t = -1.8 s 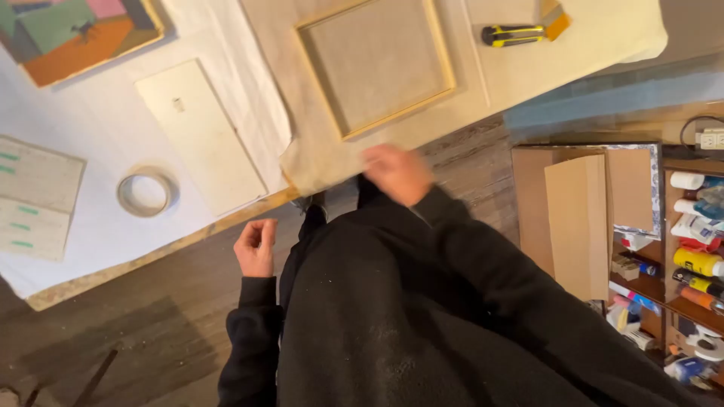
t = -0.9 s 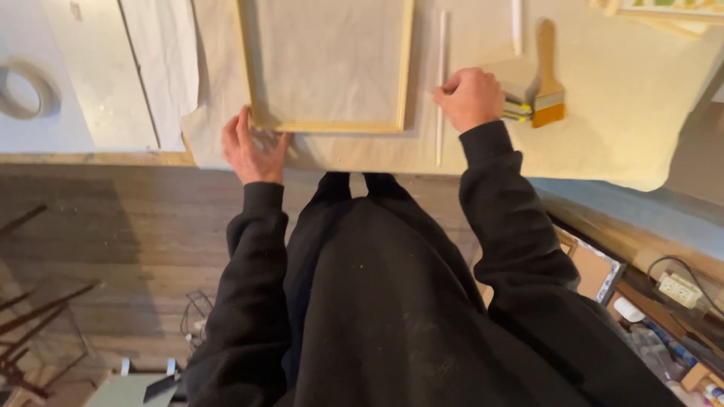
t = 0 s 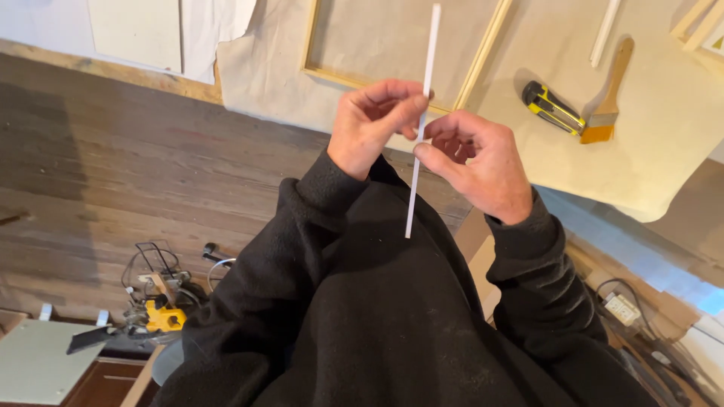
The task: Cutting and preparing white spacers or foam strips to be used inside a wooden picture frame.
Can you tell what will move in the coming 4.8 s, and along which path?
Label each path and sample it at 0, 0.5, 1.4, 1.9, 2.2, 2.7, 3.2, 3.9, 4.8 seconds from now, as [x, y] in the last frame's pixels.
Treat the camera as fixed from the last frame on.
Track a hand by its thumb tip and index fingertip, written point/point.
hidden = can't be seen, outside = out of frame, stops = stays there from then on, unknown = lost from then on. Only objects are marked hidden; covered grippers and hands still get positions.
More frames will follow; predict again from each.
thin white spacer strip: [422, 121] [412, 122] [390, 129] [390, 125] [394, 127] [389, 91] [397, 89] [402, 91] [391, 87]
left hand: [425, 100]/[425, 88] [404, 97]/[415, 84] [371, 131]/[378, 116] [375, 129]/[381, 110] [365, 129]/[370, 118] [380, 127]/[383, 100] [382, 108]/[392, 94] [430, 113]/[437, 112] [429, 113]/[434, 110]
right hand: [416, 151]/[427, 139] [436, 190]/[435, 192] [466, 189]/[475, 181] [466, 184]/[476, 171] [475, 166]/[476, 154] [466, 120]/[465, 115] [457, 118]/[455, 112] [466, 131]/[474, 116] [458, 123]/[461, 111]

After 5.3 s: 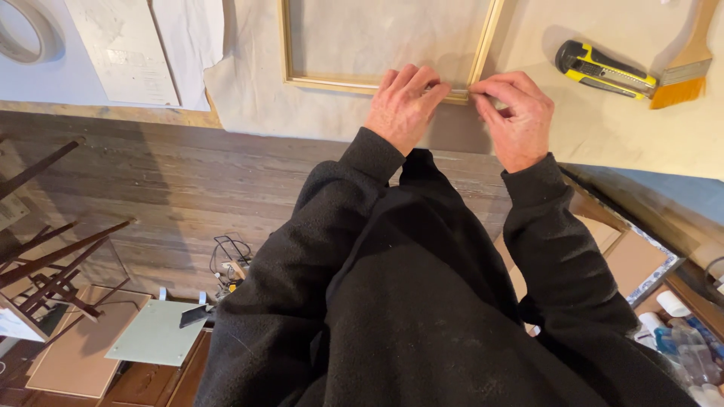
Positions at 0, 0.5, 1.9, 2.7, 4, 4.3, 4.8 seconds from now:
yellow and black utility knife: [606, 70] [606, 70] [621, 125] [518, 175] [507, 97] [502, 98] [500, 98]
left hand: [434, 92]/[442, 89] [444, 97]/[455, 92] [445, 99]/[454, 96] [452, 100]/[465, 88] [319, 94]/[317, 80] [294, 79]/[298, 76] [295, 84]/[299, 70]
right hand: [472, 99]/[471, 90] [490, 107]/[485, 86] [659, 143]/[665, 134] [518, 212]/[526, 182] [480, 109]/[505, 101] [475, 107]/[500, 102] [476, 108]/[497, 105]

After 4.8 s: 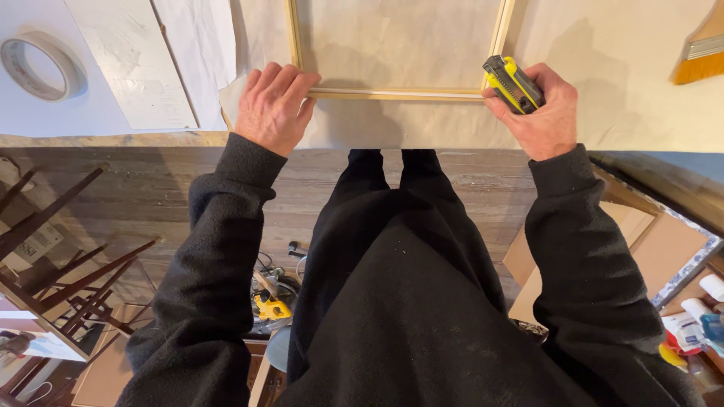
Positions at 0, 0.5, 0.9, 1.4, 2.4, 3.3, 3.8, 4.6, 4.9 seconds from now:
yellow and black utility knife: [515, 87] [514, 85] [509, 85] [503, 83] [507, 85] [535, 163] [544, 175] [550, 197] [494, 176]
left hand: [308, 92]/[311, 78] [309, 89]/[309, 88] [308, 92]/[314, 89] [315, 93]/[307, 96] [466, 93]/[474, 90] [463, 95]/[471, 96] [470, 92]/[473, 95] [467, 90]/[468, 93] [474, 88]/[470, 95]
right hand: [490, 99]/[511, 94] [490, 100]/[512, 90] [487, 98]/[512, 88] [480, 96]/[506, 86] [487, 103]/[513, 88] [535, 192]/[538, 164] [522, 212]/[568, 169] [526, 188]/[548, 189] [473, 175]/[489, 165]

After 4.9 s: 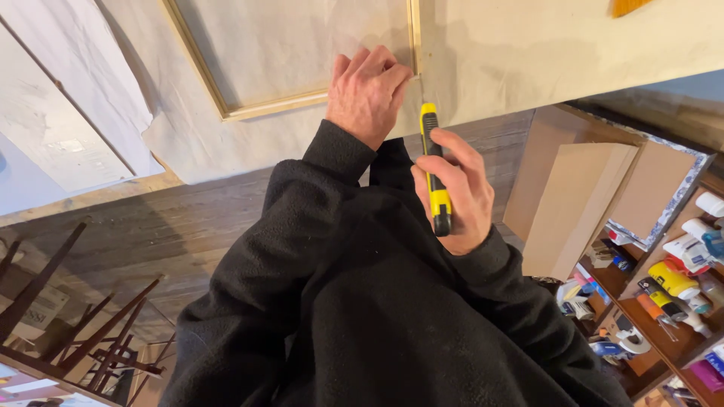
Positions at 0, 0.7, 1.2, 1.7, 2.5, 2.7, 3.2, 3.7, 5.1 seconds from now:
thin white spacer strip: [319, 98] [318, 101] [319, 102] [322, 102] [321, 100] [322, 100] [320, 98] [324, 98] [358, 124]
yellow and black utility knife: [434, 167] [432, 156] [433, 155] [438, 154] [437, 156] [438, 156] [436, 156] [487, 168] [452, 166]
left hand: [404, 73]/[402, 80] [397, 74]/[406, 74] [397, 75]/[406, 77] [400, 78]/[408, 73] [400, 76]/[406, 78] [398, 74]/[404, 78] [399, 74]/[406, 75] [410, 71]/[407, 78] [433, 119]/[442, 112]
right hand: [415, 169]/[424, 159] [413, 162]/[422, 145] [413, 161]/[425, 143] [419, 160]/[427, 141] [414, 163]/[428, 143] [415, 164]/[429, 143] [413, 164]/[426, 146] [468, 217]/[499, 170] [442, 190]/[454, 156]

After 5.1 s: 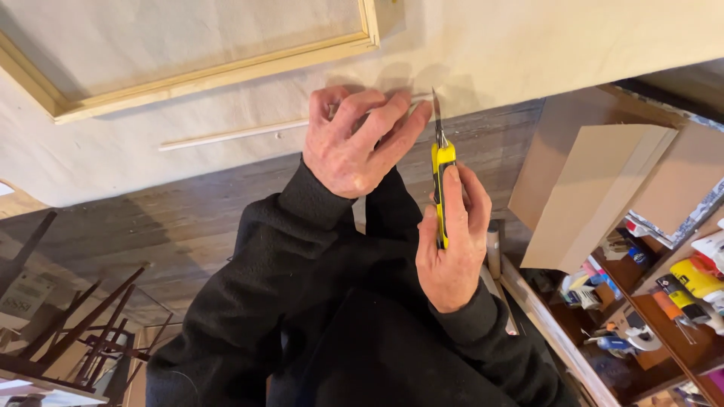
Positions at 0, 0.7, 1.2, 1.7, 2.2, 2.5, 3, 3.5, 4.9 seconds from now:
thin white spacer strip: [296, 123] [298, 126] [298, 127] [303, 129] [304, 134] [304, 132] [301, 131] [300, 131] [295, 138]
yellow and black utility knife: [445, 181] [442, 181] [439, 177] [442, 170] [444, 166] [443, 162] [445, 156] [444, 156] [508, 159]
left hand: [414, 112]/[426, 102] [411, 115]/[428, 100] [412, 116]/[427, 102] [411, 110]/[431, 106] [411, 109]/[436, 108] [416, 109]/[429, 107] [400, 106]/[422, 105] [391, 105]/[417, 108] [401, 102]/[407, 112]
right hand: [431, 213]/[447, 169] [430, 212]/[444, 166] [427, 210]/[443, 165] [431, 195]/[447, 154] [435, 189]/[447, 151] [438, 185]/[447, 147] [437, 180]/[448, 140] [435, 179]/[446, 138] [486, 175]/[533, 123]

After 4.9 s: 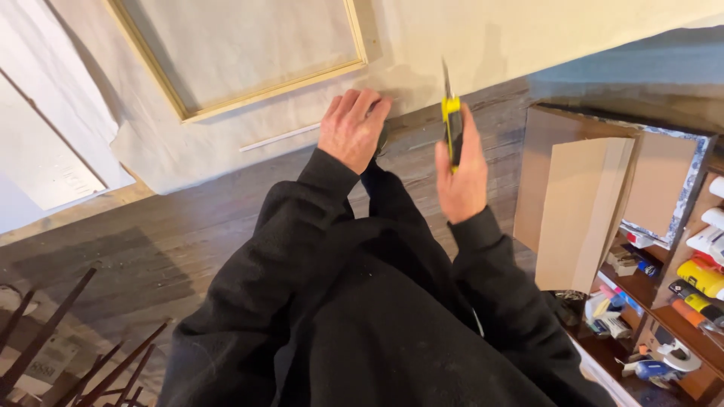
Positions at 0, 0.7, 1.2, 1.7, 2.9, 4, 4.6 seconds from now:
thin white spacer strip: [313, 128] [221, 304] [196, 347] [242, 364] outside outside outside
yellow and black utility knife: [452, 130] outside stops
cardboard box of scraps: hidden hidden [244, 93] outside [207, 158] stops
left hand: [381, 100]/[385, 107] [246, 271]/[243, 265] [210, 326]/[206, 324] [249, 342]/[240, 338] outside outside outside
right hand: [441, 143]/[464, 105] [371, 197]/[365, 190] [290, 157]/[296, 133] outside outside/[119, 394] outside [83, 348]/[77, 342]

